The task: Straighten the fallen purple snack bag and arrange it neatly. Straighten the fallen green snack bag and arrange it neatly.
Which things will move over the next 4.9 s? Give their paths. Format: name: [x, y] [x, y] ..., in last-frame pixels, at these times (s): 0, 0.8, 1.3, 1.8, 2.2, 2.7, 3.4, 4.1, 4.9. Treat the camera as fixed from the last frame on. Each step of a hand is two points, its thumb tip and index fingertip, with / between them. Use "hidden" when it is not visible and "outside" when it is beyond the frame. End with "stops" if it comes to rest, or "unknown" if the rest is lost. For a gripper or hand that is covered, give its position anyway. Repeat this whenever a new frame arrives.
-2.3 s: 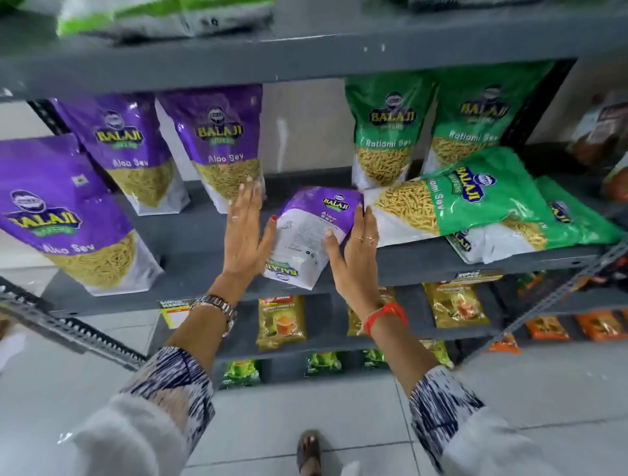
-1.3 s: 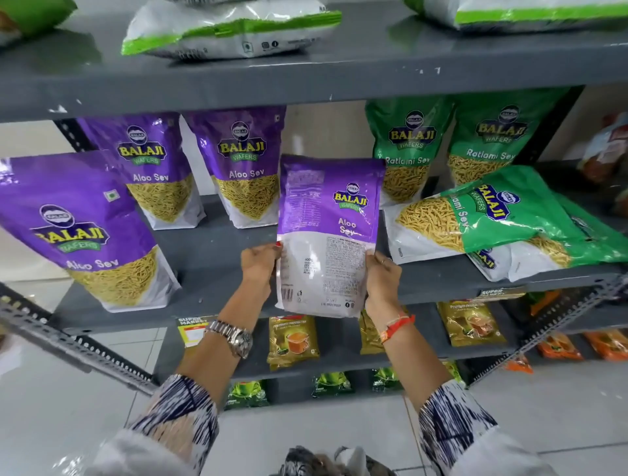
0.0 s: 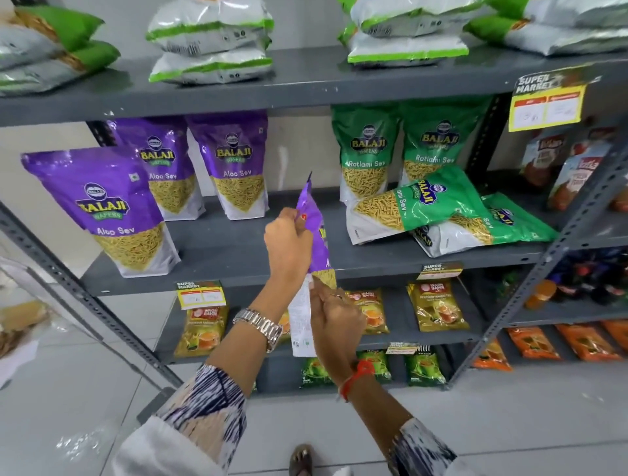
purple Balaji Aloo Sev bag: [312, 260] [296, 235] [283, 223] [228, 211] [209, 210] stops
green Balaji Ratlami Sev bag: [414, 206] [414, 206] [414, 206] [414, 206] [414, 206] [414, 206] [405, 212] [429, 211] [426, 227]
left hand: [293, 224]/[299, 228] [240, 189]/[249, 185] [243, 250]/[248, 244] [222, 260]/[209, 235] [207, 252]/[191, 227] [225, 247]/[186, 240] [387, 179]/[381, 184] [388, 215]/[396, 216] [359, 247]/[372, 245]
right hand: [315, 284]/[310, 284] [323, 243]/[322, 235] [306, 225]/[306, 224] [245, 215]/[249, 210] [227, 212]/[232, 206] [290, 217]/[301, 210] [409, 224]/[411, 227] [473, 214]/[473, 220] [485, 228]/[489, 236]

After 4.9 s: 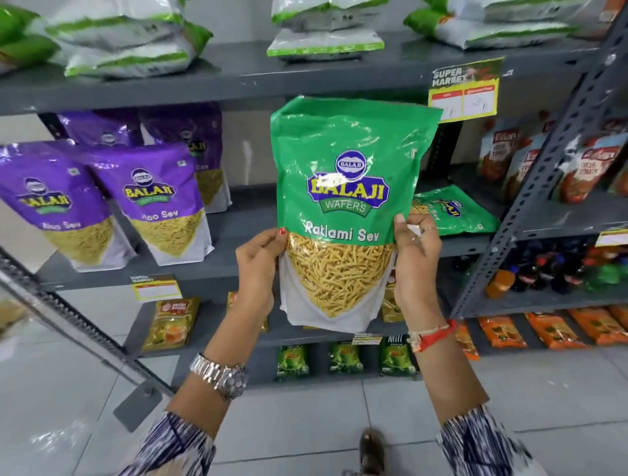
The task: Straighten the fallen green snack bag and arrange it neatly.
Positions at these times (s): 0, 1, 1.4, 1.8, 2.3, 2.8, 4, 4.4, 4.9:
green Balaji Ratlami Sev bag: [343, 216] [327, 178] [321, 178] stops
green Balaji Ratlami Sev bag: [446, 213] [446, 213] [446, 213] [446, 213] [419, 228] [435, 221] [413, 226] [420, 187] [408, 183]
left hand: [282, 236]/[294, 234] [294, 195]/[293, 193] [300, 193]/[293, 183] [396, 175]/[399, 174] [411, 195]/[403, 200] [400, 201]/[403, 207] [360, 233]/[368, 235] [378, 192]/[383, 195] [375, 196]/[379, 195]
right hand: [398, 216]/[398, 224] [361, 175]/[363, 176] [376, 179]/[380, 174] unknown

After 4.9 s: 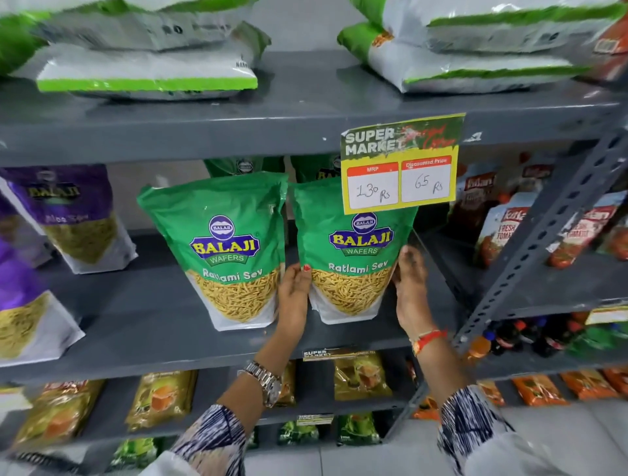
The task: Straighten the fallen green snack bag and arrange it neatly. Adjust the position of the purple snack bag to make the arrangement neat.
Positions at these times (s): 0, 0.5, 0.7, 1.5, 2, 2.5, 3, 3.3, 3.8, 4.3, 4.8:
purple Balaji Aloo Sev bag: [25, 309] [25, 309] [25, 309] [25, 309] [25, 309] [25, 309] [25, 309] outside outside outside outside
green Balaji Ratlami Sev bag: [227, 253] [227, 253] [227, 253] [230, 251] [229, 257] [236, 255] [265, 255] stops
left hand: [308, 271]/[313, 268] [325, 286]/[318, 272] [322, 285]/[316, 272] [195, 274]/[193, 267] [201, 282]/[191, 270] [185, 295]/[174, 283] outside outside outside outside outside
right hand: [399, 248]/[392, 246] [396, 265]/[382, 258] [400, 268]/[392, 264] [256, 274]/[282, 263] [253, 283]/[276, 272] [264, 299]/[287, 286] [100, 337]/[116, 322] [31, 308]/[80, 291] [12, 306]/[37, 293] [22, 319]/[72, 308] outside

